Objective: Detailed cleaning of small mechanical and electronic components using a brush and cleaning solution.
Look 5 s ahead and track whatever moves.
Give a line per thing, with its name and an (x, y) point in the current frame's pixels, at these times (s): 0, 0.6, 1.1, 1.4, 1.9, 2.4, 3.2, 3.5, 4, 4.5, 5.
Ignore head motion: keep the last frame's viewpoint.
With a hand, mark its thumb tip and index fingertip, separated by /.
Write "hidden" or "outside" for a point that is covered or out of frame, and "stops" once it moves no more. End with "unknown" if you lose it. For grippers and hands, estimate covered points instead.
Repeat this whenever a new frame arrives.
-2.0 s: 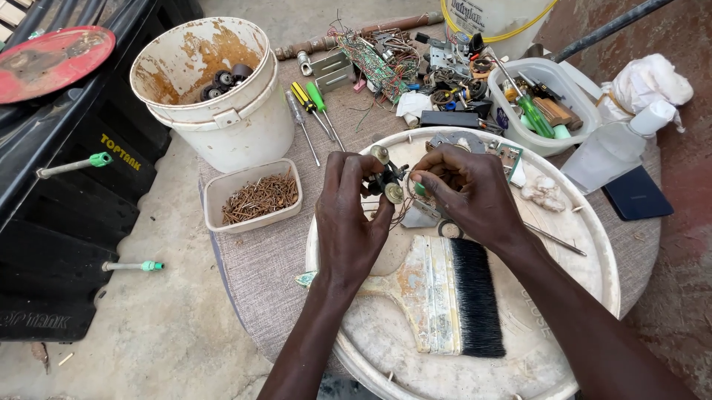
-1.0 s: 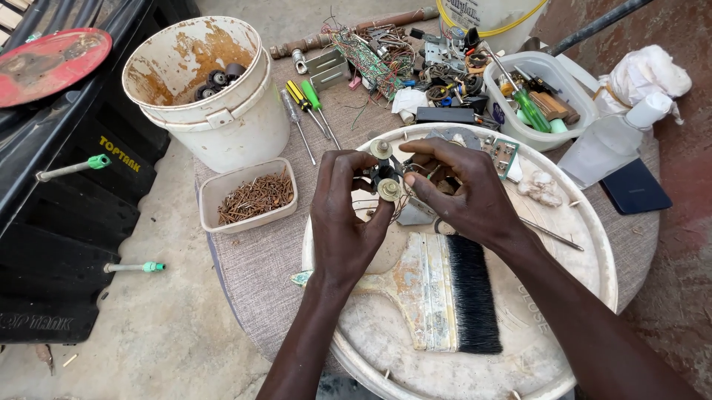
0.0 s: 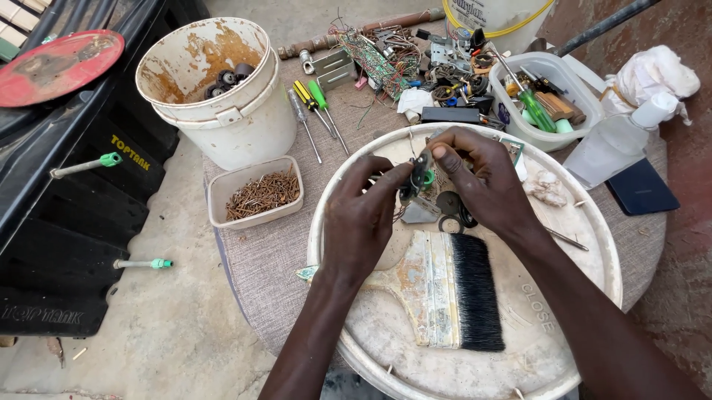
black roller bracket assembly: (421, 171) (416, 171) (410, 167) (411, 159) (415, 163) (385, 160) (386, 159) (391, 165) (413, 177) (405, 176) (395, 145)
left hand: (391, 184)/(408, 165) (384, 183)/(405, 165) (379, 176)/(352, 121) (383, 173)/(368, 133) (406, 183)/(403, 158) (381, 176)/(377, 164) (378, 176)/(377, 164) (377, 184)/(385, 178) (384, 195)/(397, 196) (384, 190)/(388, 198) (393, 161)/(386, 140)
right hand: (438, 145)/(421, 153) (438, 152)/(417, 175) (440, 146)/(414, 158) (445, 146)/(416, 148) (442, 146)/(414, 148) (424, 160)/(421, 147) (417, 164)/(408, 166) (411, 173)/(404, 171) (412, 181)/(404, 173) (411, 179)/(400, 174) (422, 153)/(421, 165)

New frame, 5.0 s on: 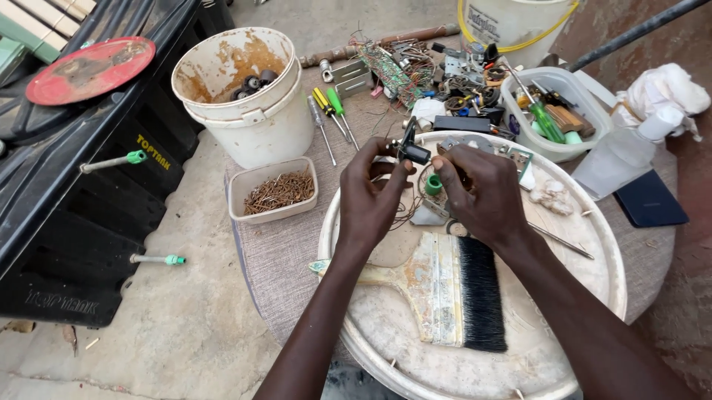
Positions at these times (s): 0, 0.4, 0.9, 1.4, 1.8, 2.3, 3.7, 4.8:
black roller bracket assembly: (409, 148) (406, 145) (411, 150) (411, 154) (405, 151) (357, 138) (382, 146) (390, 153)
small metal pin: hidden (429, 158) (433, 162) (431, 163) (430, 163) (390, 141) (408, 149) (414, 170)
left hand: (407, 162)/(401, 143) (401, 158)/(397, 152) (404, 162)/(400, 154) (403, 163)/(399, 156) (399, 162)/(395, 153) (354, 153)/(351, 148) (379, 159)/(375, 156) (382, 166)/(381, 157)
right hand: (435, 155)/(433, 167) (442, 151)/(437, 164) (436, 156)/(425, 173) (437, 151)/(428, 170) (426, 163)/(429, 146) (389, 226)/(384, 198) (409, 153)/(406, 148) (417, 141)/(408, 131)

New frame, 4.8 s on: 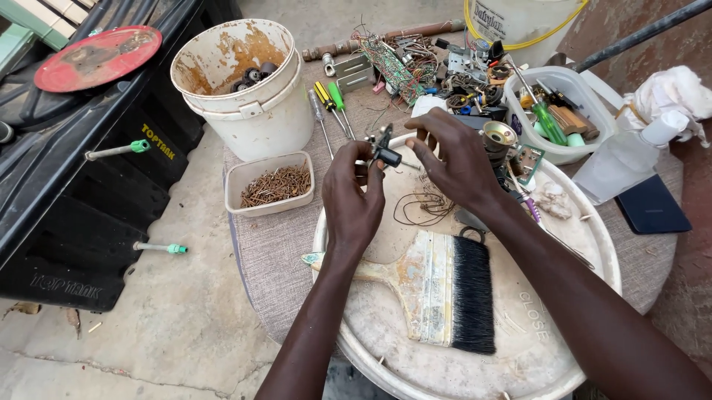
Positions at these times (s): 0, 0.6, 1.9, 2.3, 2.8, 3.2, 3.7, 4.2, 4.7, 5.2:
black roller bracket assembly: (384, 150) (406, 162) (388, 155) (387, 163) (404, 183) (419, 200) (418, 200) (404, 186) (389, 171) (395, 182)
green-handled screwdriver: (342, 109) (342, 109) (342, 109) (342, 109) (342, 109) (342, 112) (338, 113) (352, 104) (396, 112) (389, 107)
left hand: (376, 163)/(375, 154) (391, 166)/(401, 160) (389, 162)/(389, 134) (383, 166)/(382, 148) (418, 204)/(413, 200) (414, 220)/(412, 217) (412, 217)/(412, 214) (412, 205)/(414, 203) (385, 161)/(392, 151) (388, 172)/(399, 172)
right hand: (412, 139)/(403, 128) (411, 133)/(406, 139) (414, 147)/(398, 135) (407, 134)/(390, 127) (369, 108)/(362, 106) (359, 149)/(367, 151) (351, 141)/(357, 145) (382, 112)/(384, 118) (422, 61)/(423, 63) (366, 59)/(369, 67)

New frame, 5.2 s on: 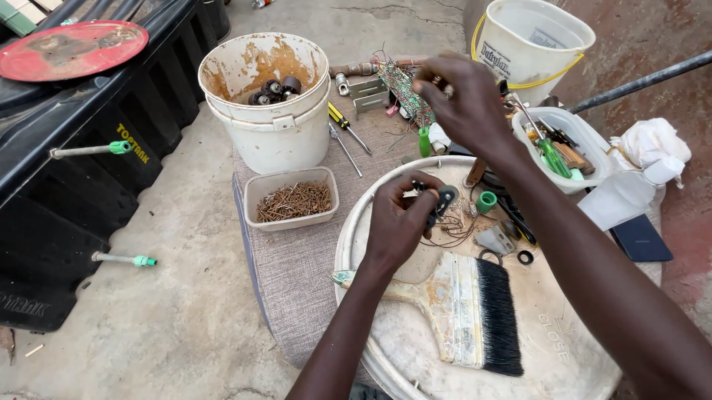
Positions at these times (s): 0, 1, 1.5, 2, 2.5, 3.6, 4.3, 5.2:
black roller bracket assembly: (438, 201) (388, 178) (399, 180) (388, 175) (403, 175) (419, 226) (416, 228) (411, 221)
green-handled screwdriver: (424, 129) (398, 141) (389, 145) stops
clear-handled screwdriver: (342, 144) (356, 136) (474, 206) (465, 228) (471, 235) (483, 292) (480, 280) (509, 263)
left hand: (433, 191)/(443, 192) (380, 171)/(388, 162) (392, 173)/(397, 165) (383, 171)/(387, 158) (403, 171)/(408, 157) (433, 220)/(430, 207) (428, 222)/(430, 210) (411, 215)/(414, 202)
right hand: (412, 83)/(413, 91) (373, 146)/(375, 149) (485, 171)/(481, 169) (455, 192)/(441, 198) (484, 254)/(464, 228) (493, 312)/(464, 285) (487, 307)/(483, 273) (530, 285)/(538, 265)

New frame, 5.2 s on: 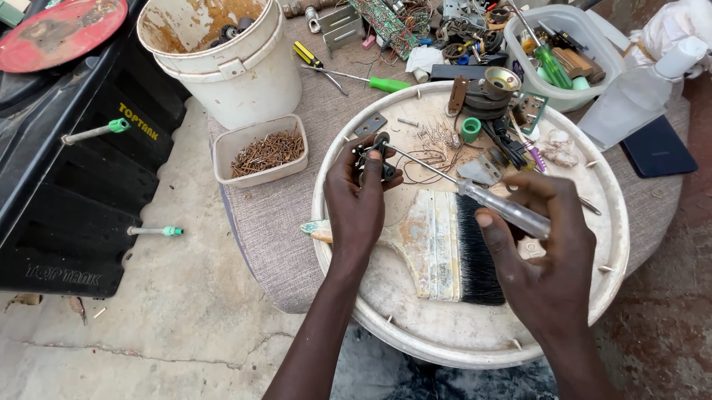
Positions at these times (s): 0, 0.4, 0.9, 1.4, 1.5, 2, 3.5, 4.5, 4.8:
black roller bracket assembly: (376, 158) (374, 158) (370, 156) (372, 159) (371, 157) (374, 159) (384, 126) stops
clear-handled screwdriver: (467, 188) (465, 183) (463, 176) (468, 178) (467, 178) (471, 179) (466, 146) (470, 155) (468, 144)
left hand: (374, 151)/(379, 136) (372, 151)/(379, 137) (368, 149)/(372, 133) (369, 150)/(374, 133) (369, 150)/(375, 134) (374, 149)/(381, 137) (382, 121)/(392, 118) stops
right hand: (493, 210)/(508, 188) (490, 205)/(496, 183) (495, 189)/(497, 182) (505, 183)/(502, 185) (497, 193)/(495, 198) (497, 196)/(496, 201) (489, 158)/(490, 148) (503, 159)/(515, 145) (496, 147)/(510, 153)

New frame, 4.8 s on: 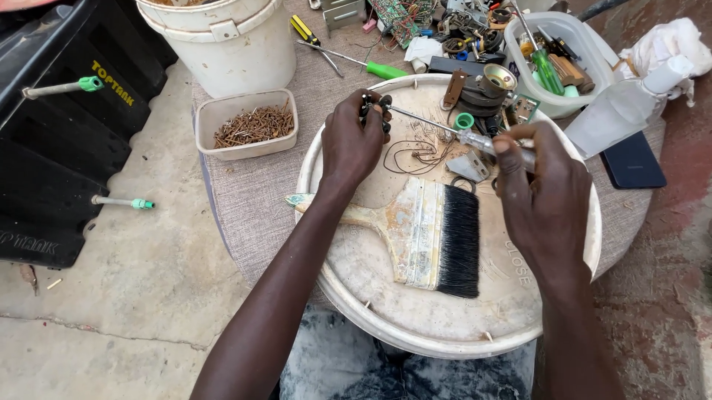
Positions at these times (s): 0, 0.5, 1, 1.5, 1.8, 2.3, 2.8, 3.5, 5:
clear-handled screwdriver: (464, 136) (476, 129) (473, 126) (471, 126) (471, 129) (463, 133) (463, 134) (405, 80) (426, 78)
left hand: (374, 107)/(384, 105) (374, 107)/(384, 103) (376, 106)/(386, 103) (374, 106)/(386, 102) (375, 106)/(386, 103) (372, 106)/(384, 105) (370, 106)/(380, 104) (365, 95)/(375, 94) (372, 105)/(380, 92)
right hand: (492, 141)/(503, 149) (499, 144)/(510, 133) (494, 135)/(506, 128) (503, 144)/(504, 133) (498, 144)/(504, 135) (485, 144)/(499, 134) (492, 136)/(491, 142) (381, 76)/(397, 107) (402, 85)/(404, 100)

